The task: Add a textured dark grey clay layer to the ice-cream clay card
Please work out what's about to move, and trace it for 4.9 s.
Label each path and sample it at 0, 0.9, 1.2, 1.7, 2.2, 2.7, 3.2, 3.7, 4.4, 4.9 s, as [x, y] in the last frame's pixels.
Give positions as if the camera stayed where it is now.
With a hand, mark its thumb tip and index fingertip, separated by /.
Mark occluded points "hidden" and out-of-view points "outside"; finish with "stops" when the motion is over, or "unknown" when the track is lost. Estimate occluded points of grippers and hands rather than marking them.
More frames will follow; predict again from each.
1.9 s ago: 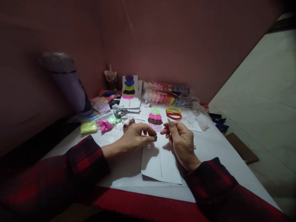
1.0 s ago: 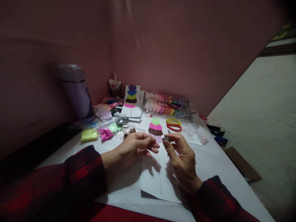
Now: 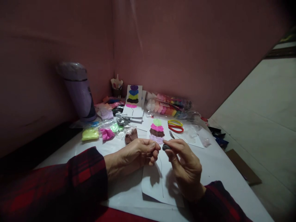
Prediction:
dark grey clay lump: [166, 147] [164, 153] [172, 146] [168, 147] [170, 145] [162, 147] [164, 149] [166, 149] [173, 149] [166, 149]
left hand: [160, 145]/[159, 150] [167, 153]/[159, 156] [159, 145]/[162, 144] [152, 137]/[160, 139] [148, 133]/[161, 140] [147, 127]/[168, 142] [142, 125]/[165, 139] [140, 124]/[163, 139] [138, 123]/[158, 138] [138, 122]/[157, 138]
right hand: [166, 150]/[163, 143] [169, 153]/[165, 147] [177, 146]/[170, 143] [169, 147]/[167, 146] [171, 146]/[169, 144] [166, 147]/[163, 146] [166, 150]/[164, 147] [167, 151]/[163, 149] [173, 150]/[169, 148] [171, 148]/[168, 147]

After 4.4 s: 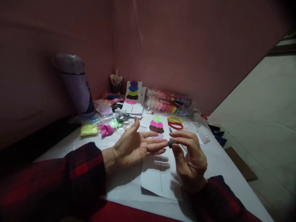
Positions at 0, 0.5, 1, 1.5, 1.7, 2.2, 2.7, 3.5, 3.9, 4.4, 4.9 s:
dark grey clay lump: [172, 143] [165, 144] [176, 141] [165, 145] [159, 145] [175, 143] [163, 144] [170, 142] [167, 143] [164, 145] [161, 146]
left hand: [137, 118]/[158, 133] [137, 117]/[157, 133] [137, 118]/[156, 133] [138, 118]/[162, 132] [139, 118]/[164, 133] [138, 117]/[163, 134] [138, 118]/[162, 133] [156, 142]/[159, 135] [156, 142]/[158, 140] [156, 140]/[152, 144] [158, 143]/[153, 148]
right hand: [173, 145]/[169, 143] [170, 143]/[167, 142] [177, 142]/[174, 140] [168, 145]/[164, 141] [166, 146]/[160, 144] [175, 145]/[171, 140] [168, 143]/[165, 141] [173, 143]/[169, 142] [170, 144]/[166, 143] [167, 145]/[163, 144] [165, 147]/[160, 145]

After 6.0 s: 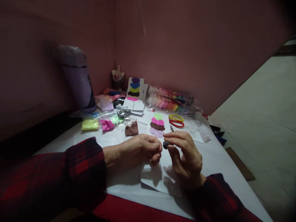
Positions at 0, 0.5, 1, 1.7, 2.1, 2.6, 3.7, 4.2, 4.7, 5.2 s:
left hand: [163, 144]/[160, 151] [164, 144]/[160, 151] [163, 142]/[160, 152] [160, 143]/[161, 145] [163, 142]/[161, 144] [162, 139]/[158, 143] [162, 142]/[160, 145] [158, 136]/[160, 137] [157, 137]/[160, 139] [160, 140]/[162, 141]
right hand: [168, 145]/[164, 143] [167, 147]/[162, 144] [166, 147]/[162, 144] [170, 133]/[162, 136] [167, 134]/[164, 137] [161, 139]/[159, 143] [162, 143]/[158, 144] [162, 137]/[160, 142] [161, 140]/[158, 141] [162, 141]/[159, 143]

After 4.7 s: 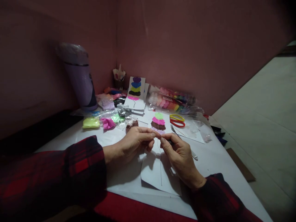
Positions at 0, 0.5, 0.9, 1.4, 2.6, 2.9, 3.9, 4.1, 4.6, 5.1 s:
dark grey clay lump: [170, 142] [170, 143] [175, 144] hidden [167, 145] [165, 148] [172, 146] stops
left hand: [158, 135]/[161, 138] [161, 138]/[163, 139] [166, 140]/[169, 140] [159, 134]/[158, 136] [159, 139]/[158, 143] [157, 140]/[153, 148] [157, 131]/[158, 137] [158, 135]/[157, 137] [159, 135]/[157, 138] [161, 137]/[158, 140]
right hand: [161, 139]/[158, 140] [162, 139]/[160, 141] [167, 140]/[167, 145] [161, 137]/[159, 140] [159, 141]/[156, 144] [159, 145]/[154, 146] [162, 140]/[159, 141] stops

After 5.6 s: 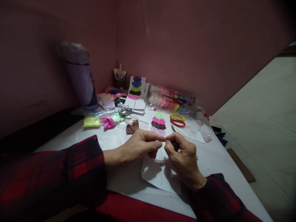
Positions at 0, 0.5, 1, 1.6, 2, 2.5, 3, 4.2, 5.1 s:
left hand: [166, 145]/[169, 142] [162, 136]/[160, 138] [163, 139]/[160, 138] [164, 144]/[159, 142] [163, 145]/[159, 143] [164, 146]/[158, 143] [163, 147]/[158, 144] [164, 148]/[158, 144] [159, 145]/[159, 147]
right hand: [168, 141]/[166, 145] [162, 141]/[162, 148] [162, 141]/[160, 143] [161, 140]/[161, 144] [161, 141]/[161, 146] [160, 142]/[161, 147] stops

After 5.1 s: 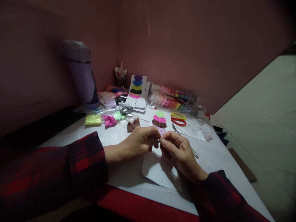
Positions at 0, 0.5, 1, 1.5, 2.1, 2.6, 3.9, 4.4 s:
left hand: [160, 142]/[159, 143] [163, 142]/[160, 144] [164, 142]/[160, 144] [168, 137]/[159, 143] [162, 138]/[158, 144] stops
right hand: [160, 138]/[162, 144] [161, 138]/[162, 144] [162, 138]/[164, 144] [162, 138]/[163, 143] [156, 143]/[161, 150] stops

